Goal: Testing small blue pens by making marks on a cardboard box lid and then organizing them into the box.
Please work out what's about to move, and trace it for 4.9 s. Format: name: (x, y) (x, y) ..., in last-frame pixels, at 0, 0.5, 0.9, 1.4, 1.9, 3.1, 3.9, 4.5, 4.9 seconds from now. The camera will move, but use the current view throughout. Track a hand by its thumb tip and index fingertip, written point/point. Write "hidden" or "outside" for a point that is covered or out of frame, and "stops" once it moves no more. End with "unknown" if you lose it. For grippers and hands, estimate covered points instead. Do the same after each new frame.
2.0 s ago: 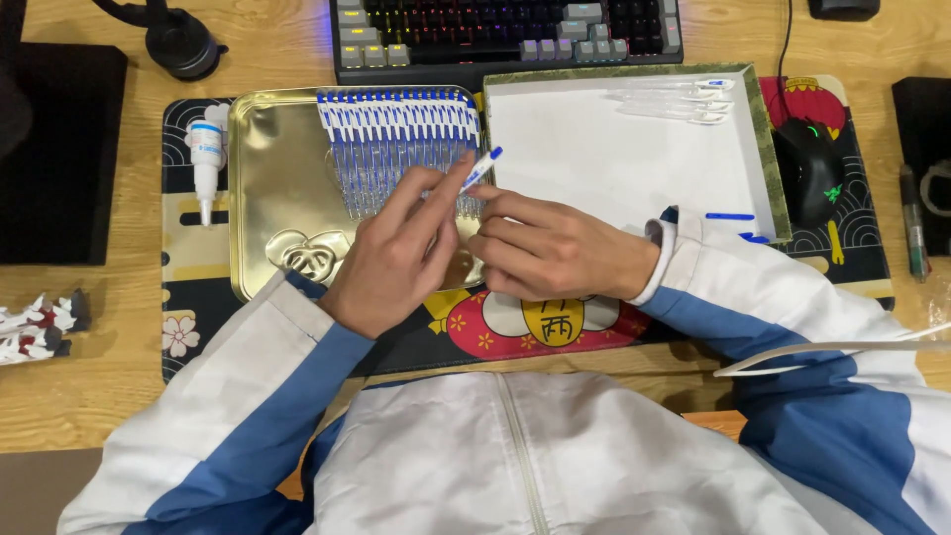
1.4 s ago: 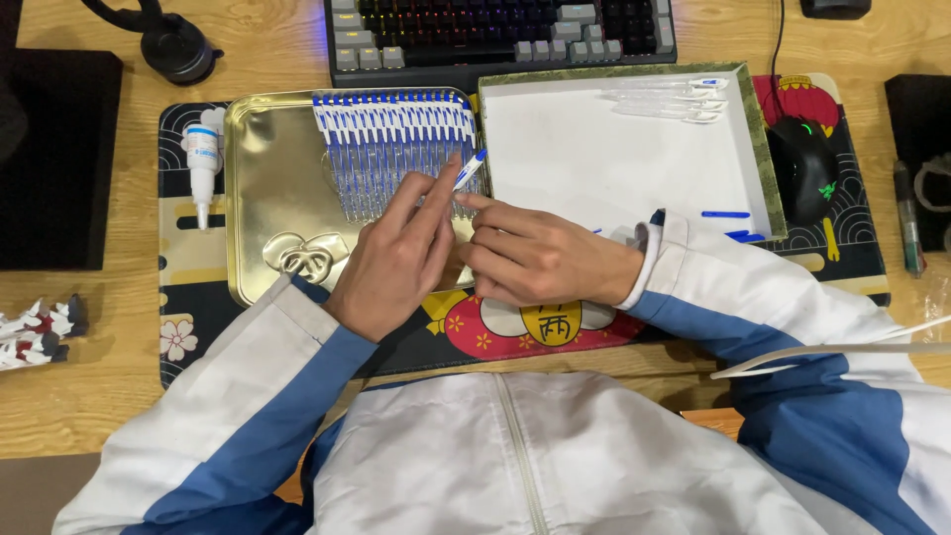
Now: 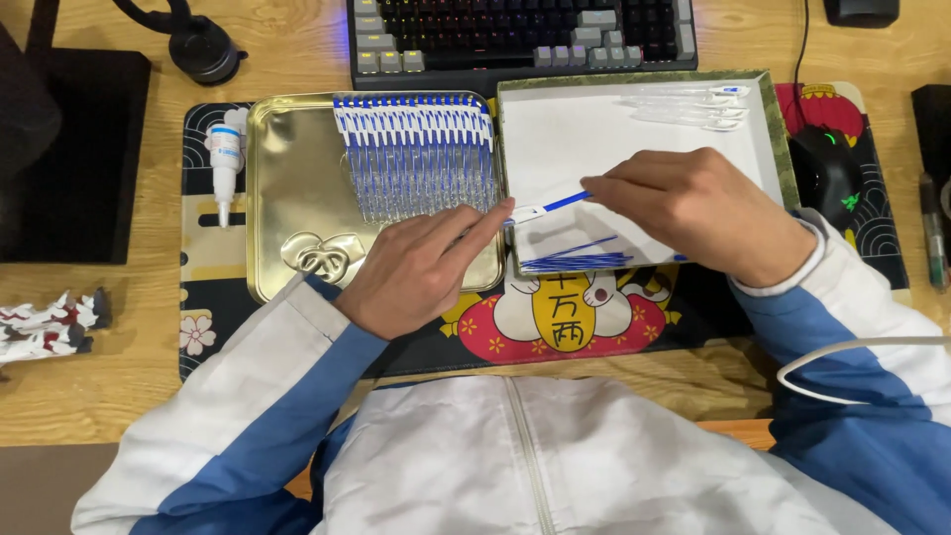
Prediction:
clear pen barrel with white clip: (510, 221) (507, 221) (512, 226) (551, 225) (494, 202) (494, 181) (499, 188) stops
blue pen plunger: (565, 201) (685, 197) (740, 236) hidden hidden (748, 228) stops
thin blue ink refill: hidden (548, 211) (551, 215) (574, 222) (575, 185) (652, 120) (690, 135) (683, 138) (680, 137)
left hand: (449, 239)/(507, 204) (459, 238)/(501, 206) (466, 241)/(508, 210) (489, 232)/(544, 217) (458, 216)/(520, 190) (465, 204)/(491, 165) (466, 213)/(494, 177) stops
right hand: (609, 199)/(592, 184) (712, 211)/(703, 200) (762, 247)/(735, 230) (592, 250)/(567, 201) (614, 194)/(599, 180) (698, 123)/(697, 115) (719, 128)/(728, 130) (697, 137)/(698, 131) (689, 134)/(694, 129)

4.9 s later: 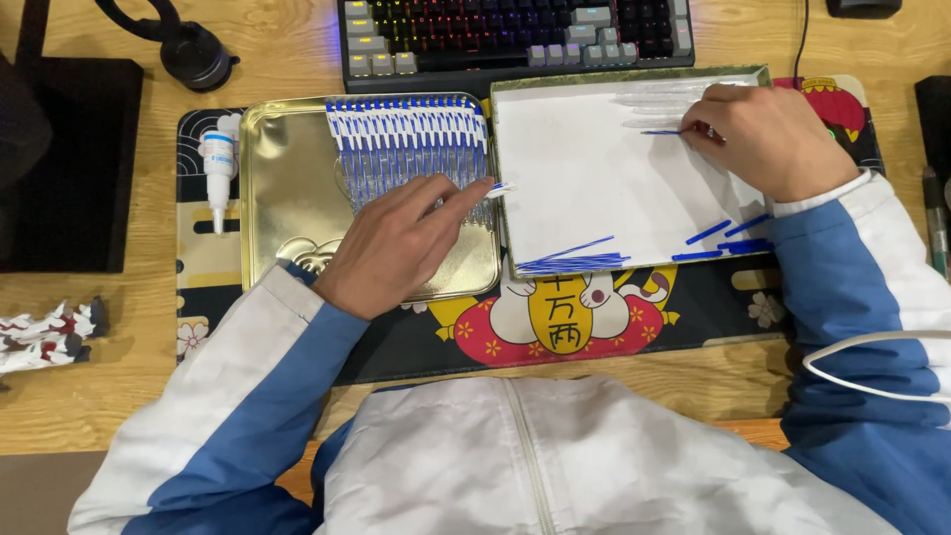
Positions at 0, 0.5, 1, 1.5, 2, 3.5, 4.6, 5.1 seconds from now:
clear pen barrel with white clip: (490, 190) (489, 191) (489, 186) (498, 177) (532, 182) (546, 197) (684, 119) (679, 109)
thin blue ink refill: (678, 132) (597, 185) (551, 249) (567, 263) hidden hidden hidden hidden
left hand: (454, 218)/(486, 182) (451, 214)/(485, 188) (451, 214)/(486, 185) (454, 198)/(495, 177) (496, 190)/(518, 196) (529, 203)/(547, 182) (445, 189)/(461, 167) (444, 191)/(458, 170)
right hand: (686, 130)/(691, 124) (602, 190)/(609, 179) (555, 260)/(546, 252) (560, 228)/(542, 204) (544, 193)/(534, 171) (566, 195)/(555, 191) (716, 98)/(711, 94) (707, 112)/(710, 96)

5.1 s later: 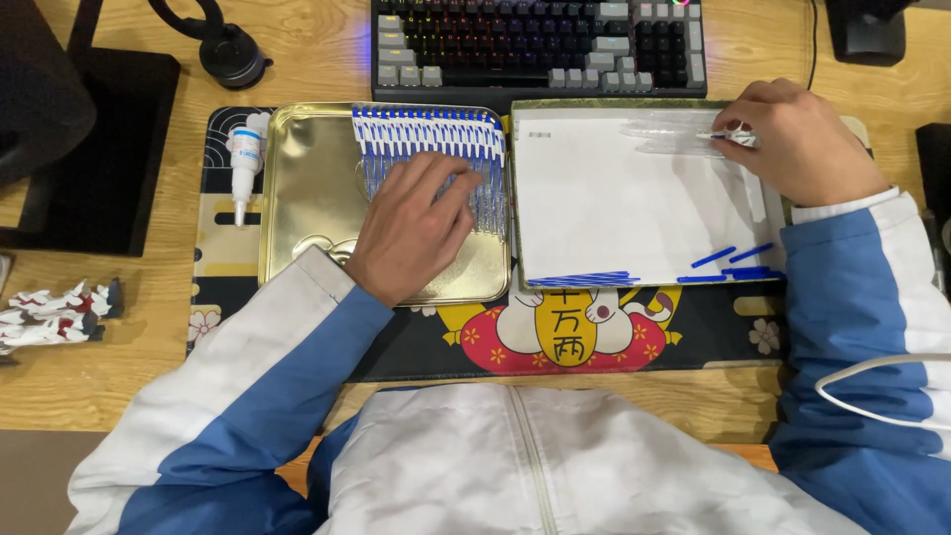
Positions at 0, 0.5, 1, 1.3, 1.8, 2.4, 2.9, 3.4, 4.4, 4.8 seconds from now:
clear pen barrel with white clip: (366, 159) (366, 159) (366, 159) (366, 159) (359, 150) (354, 150) (338, 153) (344, 150) (480, 206) (488, 213)
blue pen plunger: hidden hidden hidden hidden (352, 113) (344, 113) (339, 111) (375, 103) (511, 168) (525, 178)
left hand: (463, 200)/(478, 180) (396, 161)/(399, 145) (367, 172)/(353, 155) (367, 174)/(353, 158) (361, 167)/(349, 159) (359, 166)/(344, 158) (338, 164)/(328, 161) (355, 144)/(351, 145) (476, 226)/(488, 190) (479, 231)/(497, 197)
right hand: (718, 142)/(721, 128) (631, 179)/(636, 171) (563, 195)/(557, 174) (550, 196)/(537, 161) (544, 194)/(530, 154) (545, 193)/(528, 154) (545, 193)/(528, 154) (544, 191)/(532, 161) (489, 283)/(498, 279) (507, 263)/(502, 273)

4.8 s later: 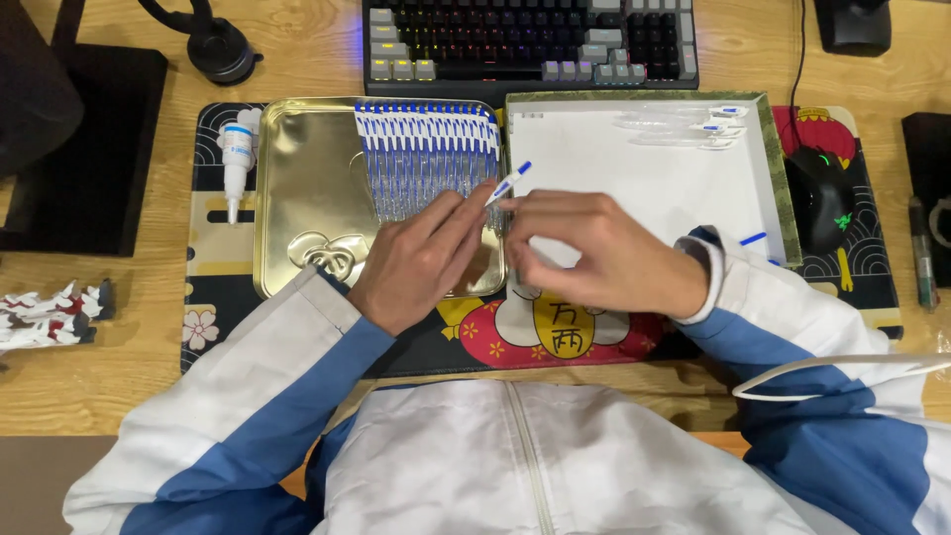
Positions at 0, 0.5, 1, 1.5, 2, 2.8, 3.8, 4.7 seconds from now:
clear pen barrel with white clip: (492, 198) (505, 215) (485, 206) (483, 208) (490, 207) (489, 210) (498, 216) (515, 157)
blue pen plunger: (523, 168) (549, 205) (555, 178) (642, 172) (711, 228) (631, 235) (726, 243) hidden
thin blue ink refill: hidden hidden hidden (540, 188) (544, 191) (544, 196) (547, 204) (574, 165)
left hand: (478, 222)/(495, 187) (475, 227)/(512, 202) (475, 222)/(491, 191) (479, 221)/(492, 197) (482, 221)/(498, 198) (482, 226)/(497, 198) (484, 228)/(506, 200) (478, 160)/(517, 153)
right hand: (508, 252)/(503, 262) (559, 201)/(547, 200) (600, 166)/(581, 148) (668, 176)/(666, 164) (743, 233)/(725, 219) (658, 244)/(650, 239) (744, 240)/(744, 235) (599, 177)/(593, 176)

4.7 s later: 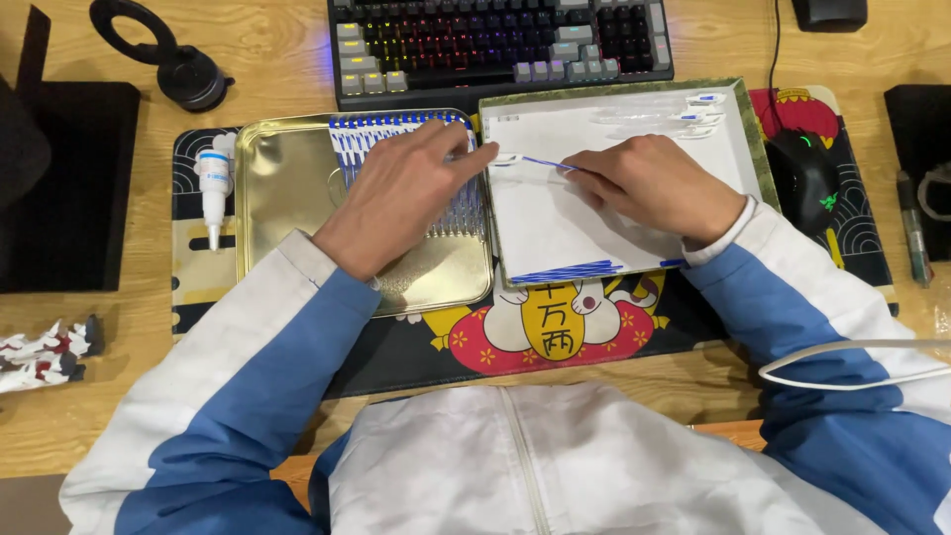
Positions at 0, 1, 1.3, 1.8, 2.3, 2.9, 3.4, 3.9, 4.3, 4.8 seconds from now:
clear pen barrel with white clip: (489, 160) (466, 134) (465, 133) (475, 144) (472, 185) (479, 194) (547, 175) (647, 152) (660, 145) (668, 143)
thin blue ink refill: (551, 163) (554, 253) (554, 273) (561, 273) hidden hidden hidden hidden hidden hidden
left hand: (452, 166)/(491, 157) (408, 155)/(457, 114) (407, 153)/(456, 114) (445, 159)/(468, 127) (457, 202)/(471, 180) (453, 210)/(473, 186) (435, 189)/(447, 165) (405, 186)/(420, 166) (392, 183)/(402, 167) (371, 176)/(376, 168)
right hand: (577, 174)/(572, 173) (583, 254)/(554, 241) (598, 278)/(557, 275) (559, 226)/(537, 188) (519, 201)/(503, 167) (514, 191)/(494, 171) (579, 168)/(570, 156) (677, 164)/(681, 164) (695, 150)/(704, 145) (707, 150)/(714, 150)

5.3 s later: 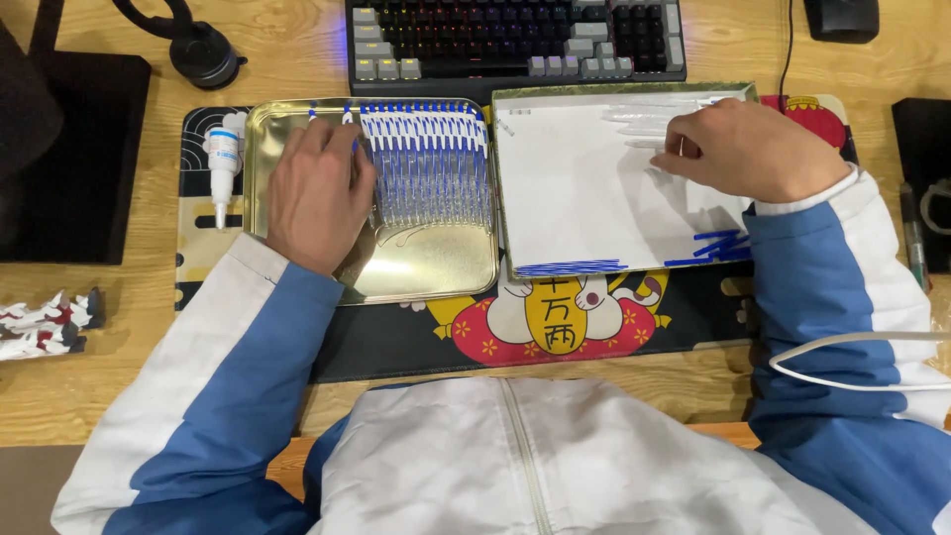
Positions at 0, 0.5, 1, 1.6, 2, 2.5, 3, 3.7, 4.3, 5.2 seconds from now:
blue and white click pen: (314, 122) (311, 124) (306, 137) (306, 137) (306, 137) (306, 137) (295, 126) (294, 129) (424, 179) (465, 188)
left hand: (360, 154)/(357, 138) (362, 153)/(362, 143) (364, 153)/(358, 170) (371, 158)/(368, 165) (374, 157)/(366, 178) (372, 154)/(365, 181) (330, 145)/(316, 142) (302, 132)/(298, 122) (433, 187)/(444, 140) (451, 213)/(465, 147)
right hand: (657, 161)/(683, 164) (649, 161)/(667, 165) (647, 162)/(658, 161) (643, 163)/(660, 160) (645, 162)/(658, 161) (643, 160)/(659, 160) (642, 162)/(657, 159) (633, 141)/(639, 133) (475, 249)/(475, 247) (464, 261)/(465, 253)

